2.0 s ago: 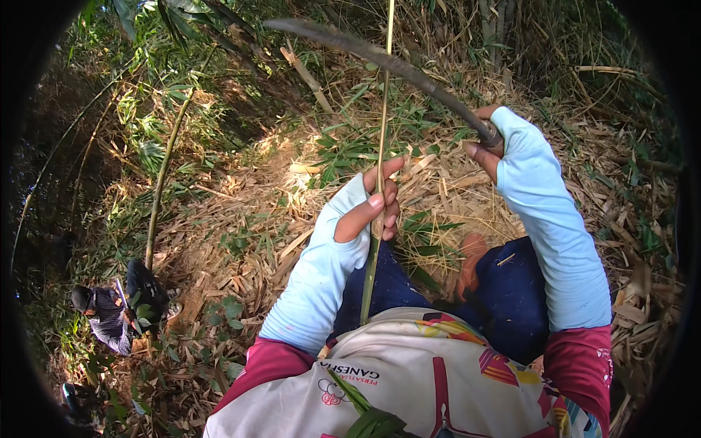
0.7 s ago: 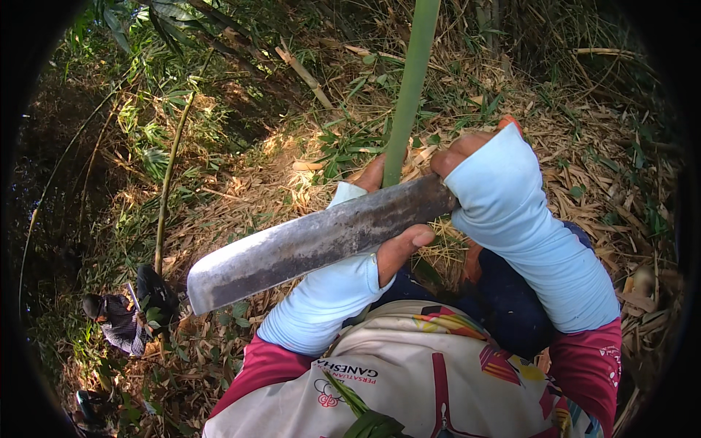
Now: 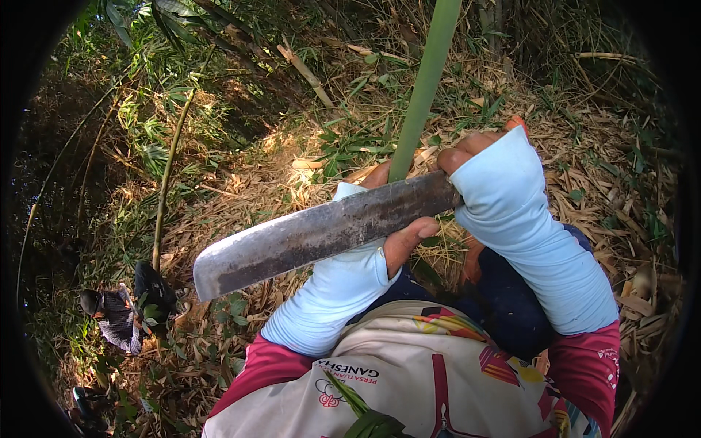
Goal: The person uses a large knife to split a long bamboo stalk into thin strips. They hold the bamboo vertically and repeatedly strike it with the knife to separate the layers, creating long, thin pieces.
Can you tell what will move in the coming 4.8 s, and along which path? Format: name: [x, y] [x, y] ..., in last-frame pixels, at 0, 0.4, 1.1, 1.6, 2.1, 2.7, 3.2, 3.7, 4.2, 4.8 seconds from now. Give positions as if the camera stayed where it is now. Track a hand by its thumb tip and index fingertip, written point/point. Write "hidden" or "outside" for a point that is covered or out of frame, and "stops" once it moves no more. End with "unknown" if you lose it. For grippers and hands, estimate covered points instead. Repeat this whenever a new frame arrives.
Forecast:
large steel machete: [358, 220] [364, 193] [549, 59] [352, 199] [349, 218] [352, 209] [362, 197] [433, 39] [556, 38] [351, 169]
long split bamboo strip: [404, 155] [402, 151] [397, 168] [379, 154] [384, 162] [389, 158] [388, 163] [400, 200] [371, 180] [367, 145]
left hand: [444, 227]/[398, 162] [426, 201]/[404, 175] [403, 229]/[403, 205] [395, 213]/[398, 165] [416, 227]/[384, 159] [421, 217]/[397, 177] [419, 202]/[395, 179] [420, 223]/[410, 217] [379, 227]/[389, 211] [374, 184]/[393, 152]
right hand: [451, 181]/[449, 169] [461, 168]/[453, 153] [525, 83]/[537, 77] [445, 199]/[436, 185] [436, 198]/[432, 189] [433, 195]/[432, 189] [437, 180]/[441, 176] [507, 97]/[501, 88] [548, 81]/[559, 73] [446, 180]/[437, 163]

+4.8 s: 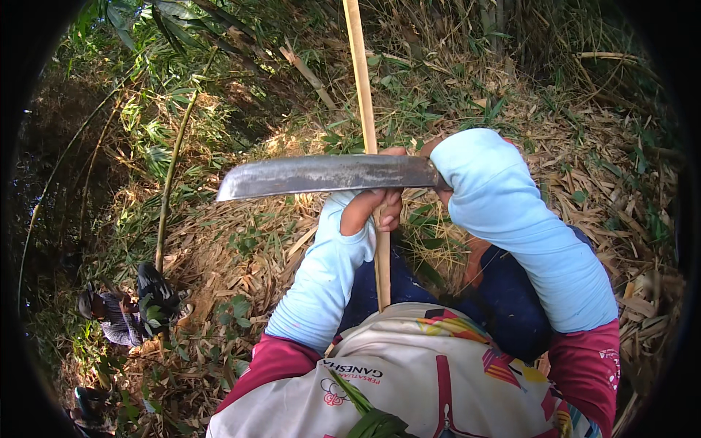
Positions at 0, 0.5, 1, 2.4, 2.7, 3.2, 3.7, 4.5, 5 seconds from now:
large steel machete: [356, 172] [353, 210] [352, 210] [372, 181] [445, 48] [506, 47] [355, 198] [354, 200] [369, 186]
long split bamboo strip: [371, 148] [376, 164] [379, 165] [386, 162] [387, 211] [373, 174] [382, 161] [390, 163] [400, 158]
left hand: [379, 187]/[397, 155] [400, 218]/[391, 166] [412, 216]/[394, 174] [412, 219]/[396, 208] [399, 257]/[390, 251] [375, 208]/[387, 196] [401, 220]/[403, 174] [417, 211]/[409, 174] [421, 198]/[412, 176]
right hand: [450, 183]/[441, 166] [434, 207]/[432, 199] [434, 202]/[428, 193] [452, 166]/[447, 160] [506, 98]/[512, 90] [501, 106]/[509, 87] [438, 211]/[427, 190] [433, 205]/[435, 196] [444, 181]/[446, 176]

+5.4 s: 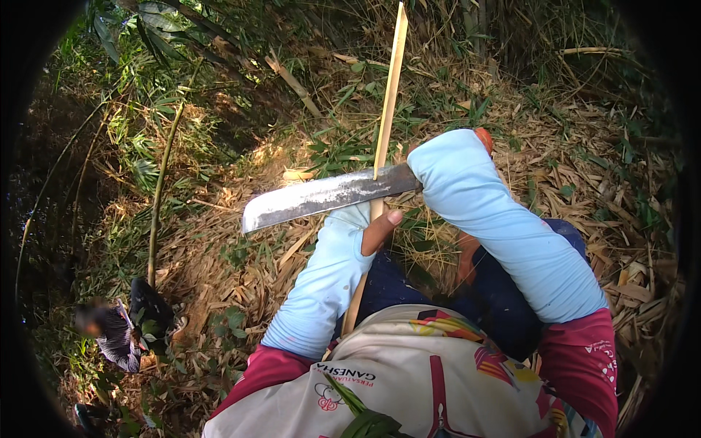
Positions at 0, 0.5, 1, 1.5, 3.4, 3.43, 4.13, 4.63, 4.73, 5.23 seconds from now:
large steel machete: [359, 186] [440, 46] [480, 41] [350, 171] [356, 218] [356, 217] [381, 104] [385, 110] [399, 80] [382, 81]
long split bamboo strip: [379, 166] [389, 223] [362, 171] [377, 146] [390, 167] [389, 167] [392, 198] [372, 216] [365, 226] [346, 194]
left hand: [398, 213]/[391, 181] [392, 270]/[393, 245] [345, 207]/[387, 185] [371, 195]/[390, 190] [415, 218]/[397, 191] [415, 217]/[397, 192] [403, 223]/[392, 205] [376, 250]/[373, 241] [368, 266]/[365, 256] [347, 227]/[362, 205]
right hand: [433, 180]/[435, 174] [498, 97]/[498, 97] [493, 106]/[504, 88] [440, 182]/[438, 165] [430, 187]/[430, 180] [431, 185]/[430, 178] [466, 137]/[464, 122] [459, 118]/[457, 103] [464, 114]/[465, 100] [444, 145]/[456, 130]

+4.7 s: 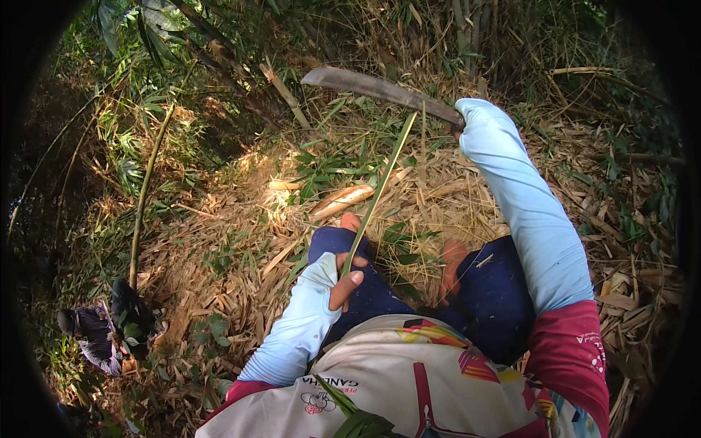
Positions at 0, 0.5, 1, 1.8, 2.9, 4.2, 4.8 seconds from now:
large steel machete: [400, 95] [385, 95] [338, 230] [339, 227] [370, 165] [346, 220] [348, 222]
long split bamboo strip: [359, 235] [343, 204] [367, 187] [367, 186] [362, 218] [368, 177] [371, 184]
left hand: [361, 274]/[358, 265] [344, 236]/[358, 215] [390, 238]/[379, 194] [393, 232]/[375, 208] [369, 236]/[365, 241] [388, 229]/[368, 185] [392, 231]/[371, 194]
right hand: [460, 132]/[461, 119] [440, 161]/[452, 147] [414, 224]/[413, 215] [414, 215]/[413, 207] [445, 172]/[440, 160] [421, 214]/[416, 202] [419, 206]/[414, 197]

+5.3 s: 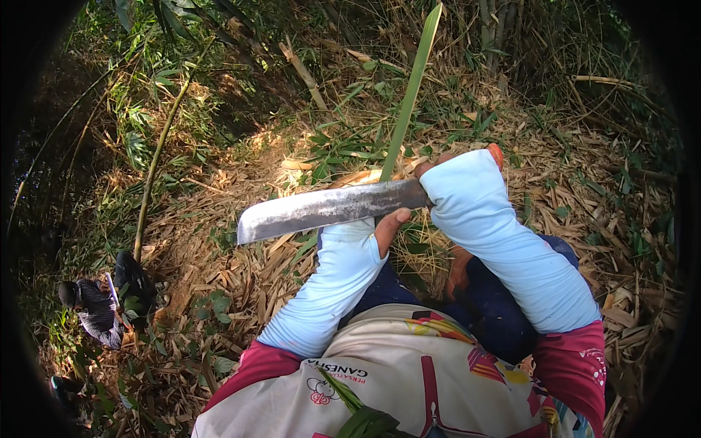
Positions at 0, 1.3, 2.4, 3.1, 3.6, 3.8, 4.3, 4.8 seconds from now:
large steel machete: [361, 201] [353, 207] [369, 193] [454, 66] [436, 62] [363, 131] [346, 213] [345, 219]
long split bamboo strip: [387, 173] [380, 168] [381, 181] [373, 219] [355, 171] [364, 163] [385, 169] [386, 172]
left hand: [407, 213]/[383, 184] [389, 223]/[395, 176] [398, 209]/[385, 182] [383, 250]/[378, 243] [336, 204]/[377, 179] [347, 192]/[382, 165] [399, 230]/[388, 170] [417, 232]/[382, 170]
right hand: [427, 190]/[429, 181] [427, 217]/[423, 203] [432, 186]/[430, 184] [505, 114]/[508, 113] [471, 141]/[481, 121] [437, 179]/[448, 158] [429, 213]/[427, 205] [426, 207]/[424, 198]

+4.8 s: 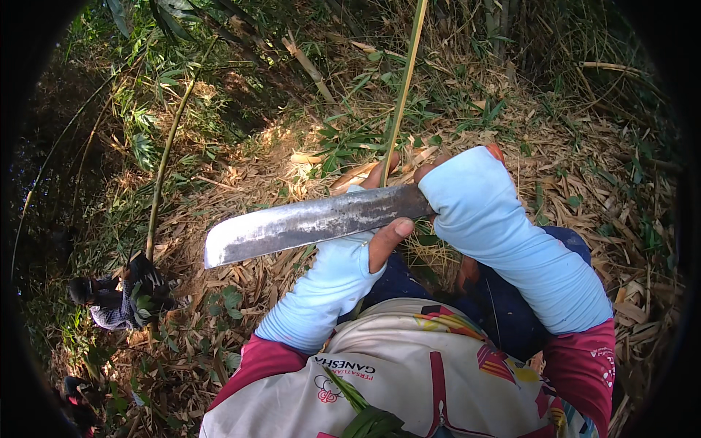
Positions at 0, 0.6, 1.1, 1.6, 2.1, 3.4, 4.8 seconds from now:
large steel machete: [348, 214] [356, 203] [352, 202] [350, 204] [349, 188] [346, 198] [367, 182]
long split bamboo strip: [388, 164] [393, 162] [385, 160] [385, 158] [380, 153] [372, 166] [387, 169]
left hand: [420, 226]/[385, 162] [413, 211]/[390, 178] [414, 218]/[396, 167] [415, 215]/[394, 162] [411, 198]/[401, 165] [389, 209]/[376, 170] [401, 208]/[393, 191]
right hand: [432, 198]/[429, 189] [430, 191]/[432, 183] [430, 205]/[430, 197] [430, 202]/[430, 199] [425, 193]/[424, 180] [416, 208]/[419, 197] [434, 184]/[432, 174]

